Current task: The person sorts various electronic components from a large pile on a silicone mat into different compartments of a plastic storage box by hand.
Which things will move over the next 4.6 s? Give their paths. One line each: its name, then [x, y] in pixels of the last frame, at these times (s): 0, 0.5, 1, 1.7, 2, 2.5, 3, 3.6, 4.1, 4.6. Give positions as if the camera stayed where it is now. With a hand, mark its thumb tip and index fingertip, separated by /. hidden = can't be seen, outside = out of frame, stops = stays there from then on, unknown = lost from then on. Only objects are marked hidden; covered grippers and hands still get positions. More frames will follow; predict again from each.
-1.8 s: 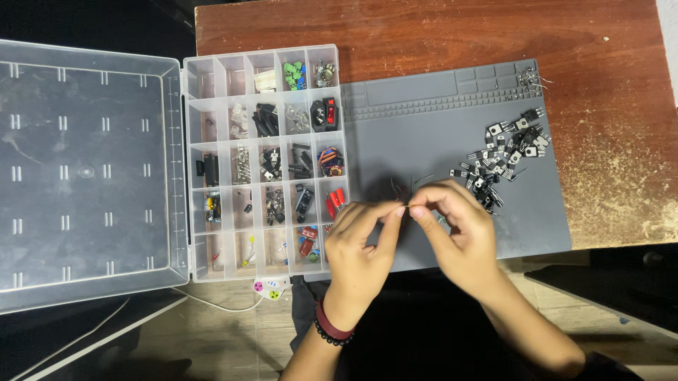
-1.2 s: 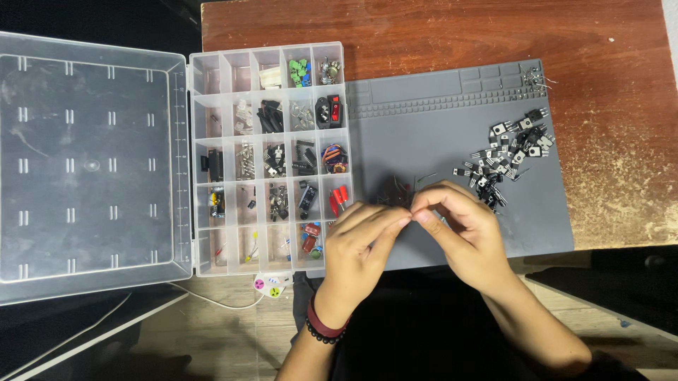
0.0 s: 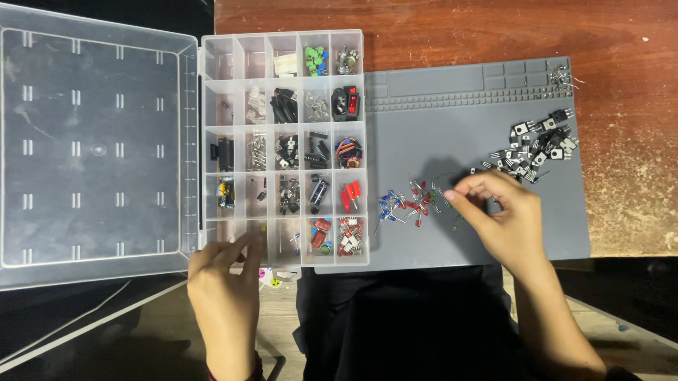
red LED: [417, 221] [417, 221] [417, 221] [411, 216] [413, 223] [418, 225] [416, 226] [415, 226] [402, 235] [209, 247]
left hand: [257, 244]/[254, 234] [282, 229]/[268, 210] [361, 224]/[358, 206] [407, 214]/[414, 209] [408, 221]/[411, 229] [410, 229]/[415, 223] [412, 232]/[411, 227] [408, 230]/[411, 229] [389, 240]/[392, 236] [207, 253]/[198, 251]
right hand: [450, 193]/[458, 198] [399, 209]/[404, 196] [409, 200]/[412, 194] [420, 218]/[416, 218] [423, 234]/[421, 224] [427, 231]/[426, 223] [423, 234]/[426, 224] [422, 231]/[429, 223] [412, 239]/[411, 231] [452, 202]/[452, 199]

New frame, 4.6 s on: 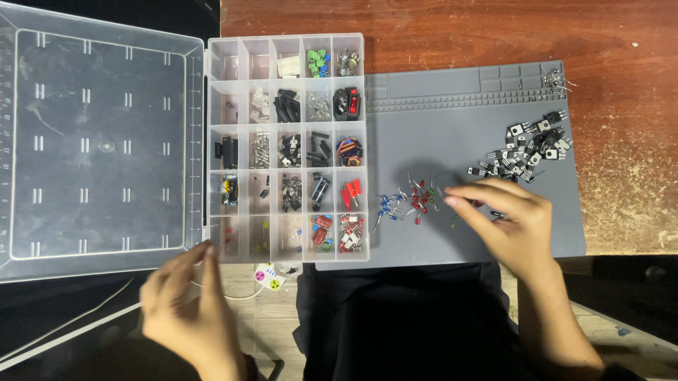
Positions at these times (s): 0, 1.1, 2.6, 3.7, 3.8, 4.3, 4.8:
left hand: [211, 249]/[202, 246] [326, 221]/[316, 201] [397, 223]/[406, 215] [406, 228]/[414, 226] [416, 235]/[415, 223] [414, 226]/[416, 219] [412, 227]/[416, 227]
right hand: [451, 199]/[450, 196] [408, 200]/[405, 188] [419, 227]/[422, 214] [424, 235]/[423, 225] [429, 230]/[428, 224] [428, 224]/[428, 218] [425, 231]/[425, 223]

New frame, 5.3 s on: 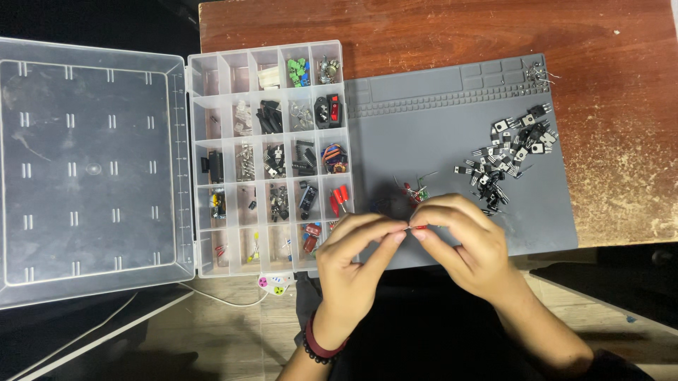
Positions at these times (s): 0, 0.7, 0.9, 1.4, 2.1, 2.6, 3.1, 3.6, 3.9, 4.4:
red LED: [416, 226] [413, 228] [413, 227] [402, 243] [219, 246] hidden hidden hidden hidden hidden
red LED: hidden hidden hidden hidden hidden hidden [410, 192] [399, 212] [397, 219] [394, 216]
left hand: [399, 233]/[402, 226] [404, 235]/[402, 230] [396, 229]/[396, 229] [395, 243]/[399, 240] [218, 251]/[199, 247] [223, 242]/[212, 237] [323, 228]/[318, 212] [396, 220]/[400, 207] [386, 217]/[387, 206] [387, 215]/[389, 213]
right hand: [419, 231]/[413, 222] [413, 230]/[410, 226] [413, 228]/[411, 226] [411, 239]/[406, 242] [444, 190]/[445, 188] [406, 208]/[405, 199] [416, 193]/[415, 193] [399, 220]/[405, 205] [395, 222]/[395, 217] [397, 219]/[396, 216]

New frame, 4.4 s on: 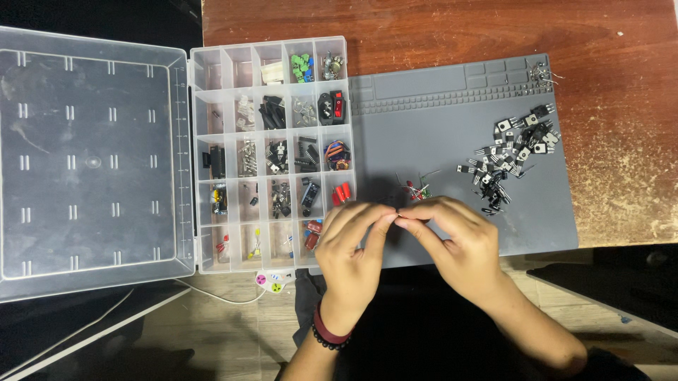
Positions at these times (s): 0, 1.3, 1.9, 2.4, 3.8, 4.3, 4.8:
red LED: [397, 214] [399, 224] [324, 224] [209, 247] hidden hidden hidden
red LED: hidden [404, 183] [404, 183] [404, 183] [405, 185] [397, 199] [395, 204]
left hand: [391, 213]/[393, 211] [393, 227]/[399, 220] [319, 231]/[318, 224] [203, 254]/[196, 250] [320, 222]/[319, 214] [389, 202]/[394, 196] [385, 210]/[387, 205]
right hand: [400, 218]/[400, 214] [408, 222]/[403, 223] [429, 207]/[430, 204] [442, 192]/[443, 194] [410, 188]/[408, 188] [403, 199]/[398, 197] [397, 215]/[394, 191]

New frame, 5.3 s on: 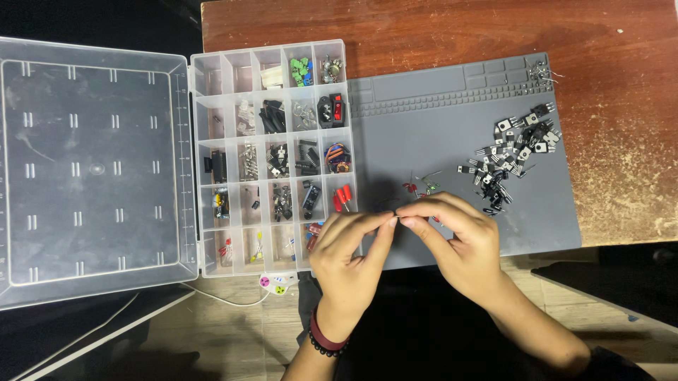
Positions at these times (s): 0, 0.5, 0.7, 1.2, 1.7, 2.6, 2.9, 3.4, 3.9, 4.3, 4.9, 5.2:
red LED: [395, 214] [404, 230] [412, 227] [407, 228] [400, 232] [368, 227] [242, 231] [222, 246] hidden hidden hidden hidden
red LED: [410, 187] [410, 187] [410, 187] [410, 187] [410, 187] [410, 187] [410, 187] [410, 187] [404, 187] [413, 184] [393, 220] [397, 238]
left hand: [391, 220]/[390, 216] [396, 231]/[400, 229] [393, 231]/[398, 227] [397, 230]/[401, 227] [394, 233]/[396, 232] [355, 233]/[359, 230] [227, 246]/[225, 240] [212, 249]/[201, 247] [219, 246]/[204, 237] [298, 232]/[289, 219] [387, 228]/[390, 221] [383, 241]/[394, 239]
right hand: [405, 219]/[401, 214] [409, 228]/[406, 225] [410, 233]/[406, 220] [412, 230]/[412, 225] [413, 235]/[408, 230] [385, 240]/[389, 215] [434, 197]/[432, 194] [453, 184]/[454, 182] [409, 193]/[404, 181] [422, 185]/[418, 182] [401, 227]/[401, 221] [406, 236]/[405, 237]

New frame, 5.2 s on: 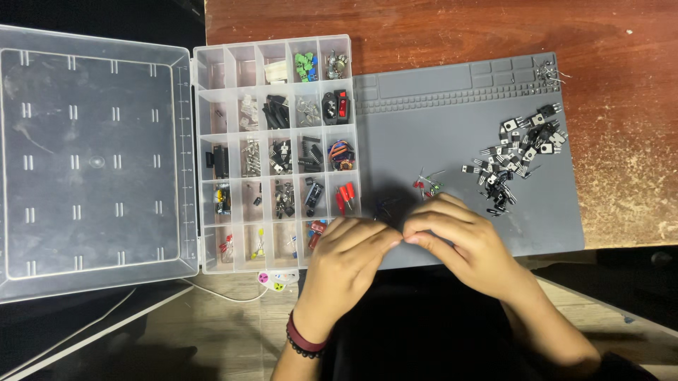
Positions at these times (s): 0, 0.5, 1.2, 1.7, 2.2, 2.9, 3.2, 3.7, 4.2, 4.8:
red LED: [403, 239] [403, 231] [396, 226] [398, 233] [399, 227] [336, 226] [222, 248] hidden hidden hidden
left hand: [388, 242]/[399, 240] [401, 240]/[401, 233] [386, 229]/[388, 227] [384, 234]/[392, 231] [389, 233]/[389, 223] [329, 238]/[332, 227] [219, 255]/[204, 253] [222, 262]/[215, 260] [266, 240]/[250, 235] [393, 214]/[401, 203]
right hand: [411, 237]/[409, 237] [411, 232]/[408, 226] [405, 233]/[403, 223] [408, 237]/[403, 230] [405, 231]/[406, 224] [409, 224]/[414, 201] [440, 191]/[440, 183] [406, 208]/[403, 199] [399, 200]/[397, 196] [404, 209]/[400, 209]

